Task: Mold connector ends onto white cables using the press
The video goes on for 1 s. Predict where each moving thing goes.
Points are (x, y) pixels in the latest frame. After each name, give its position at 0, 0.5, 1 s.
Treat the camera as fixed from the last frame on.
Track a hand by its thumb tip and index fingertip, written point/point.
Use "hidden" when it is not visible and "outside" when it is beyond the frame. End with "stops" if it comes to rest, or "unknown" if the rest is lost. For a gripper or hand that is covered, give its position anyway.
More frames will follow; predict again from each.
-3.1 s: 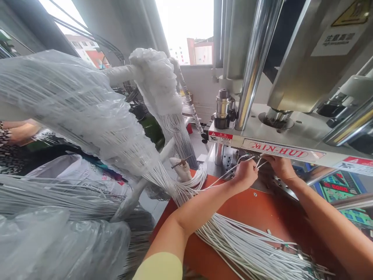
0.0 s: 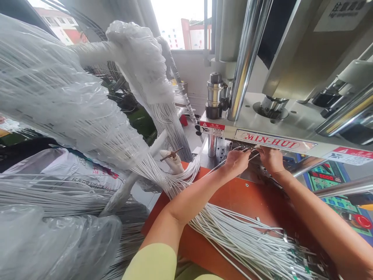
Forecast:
small bunch of white cables: (228, 159) (230, 158) (239, 154)
left hand: (245, 159)/(250, 153) (246, 163)/(253, 153) (244, 167)/(240, 165)
right hand: (258, 149)/(257, 148) (263, 154)/(257, 151) (266, 161)/(257, 156)

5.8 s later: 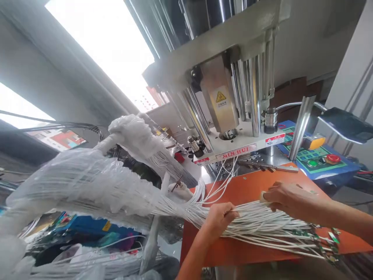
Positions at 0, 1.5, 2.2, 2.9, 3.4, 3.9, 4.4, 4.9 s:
small bunch of white cables: (232, 212) (259, 227) (257, 228) (250, 222) (251, 220) (253, 220) (253, 212) (253, 206)
left hand: (235, 208)/(234, 213) (271, 199)/(273, 208) (271, 192)/(267, 198) (265, 185)/(266, 185) (267, 189)/(271, 187) (269, 187)/(270, 186) (257, 176)/(255, 171) (255, 174)/(254, 172)
right hand: (271, 194)/(274, 200) (285, 191)/(275, 194) (281, 197)/(260, 175) (275, 181)/(272, 179) (273, 183)/(270, 183) unknown

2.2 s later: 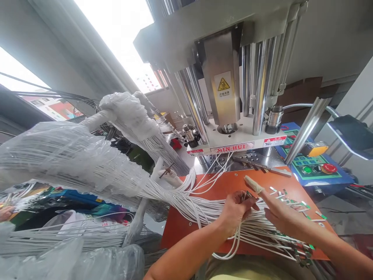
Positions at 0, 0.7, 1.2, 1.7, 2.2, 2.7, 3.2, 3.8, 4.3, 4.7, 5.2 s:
small bunch of white cables: (237, 232) (232, 223) (233, 221) (235, 222) (236, 214) (237, 208) (238, 211) (238, 213) (236, 208) (235, 207) (236, 204)
metal connector fixture bar: (261, 166) (257, 176) stops
left hand: (257, 198)/(253, 203) (253, 190)/(254, 189) (255, 193)/(259, 192) (257, 191)/(258, 190) (247, 178)/(246, 173) (245, 177)/(244, 174) (251, 186)/(256, 185) (251, 186)/(249, 181) (242, 178)/(237, 180) (252, 176)/(247, 185) (253, 176)/(245, 184)
right hand: (267, 203)/(250, 178) (264, 186)/(262, 184) (262, 188)/(258, 187) unknown

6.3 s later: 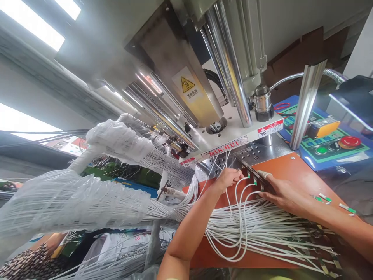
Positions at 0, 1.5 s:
left hand: (244, 171)/(243, 180) (248, 169)/(248, 173)

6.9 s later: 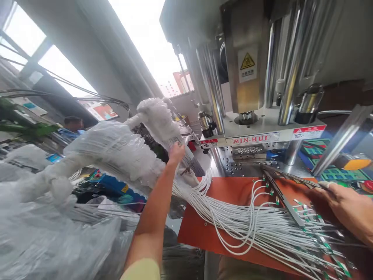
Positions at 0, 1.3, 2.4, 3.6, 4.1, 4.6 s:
small bunch of white cables: (253, 210) (248, 215) (252, 217) hidden (243, 179) (243, 178)
metal connector fixture bar: hidden (295, 169) (270, 161) stops
metal connector fixture bar: (283, 198) (279, 201) (267, 185) hidden hidden hidden
left hand: (186, 147)/(185, 144) (258, 181)/(264, 173) (255, 181)/(261, 174) unknown

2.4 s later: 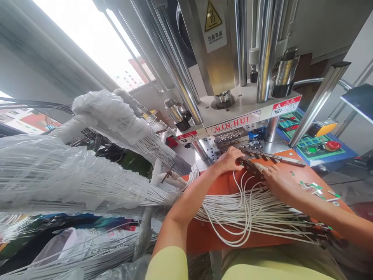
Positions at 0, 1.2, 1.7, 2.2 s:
small bunch of white cables: (245, 201) hidden (230, 166) (229, 165)

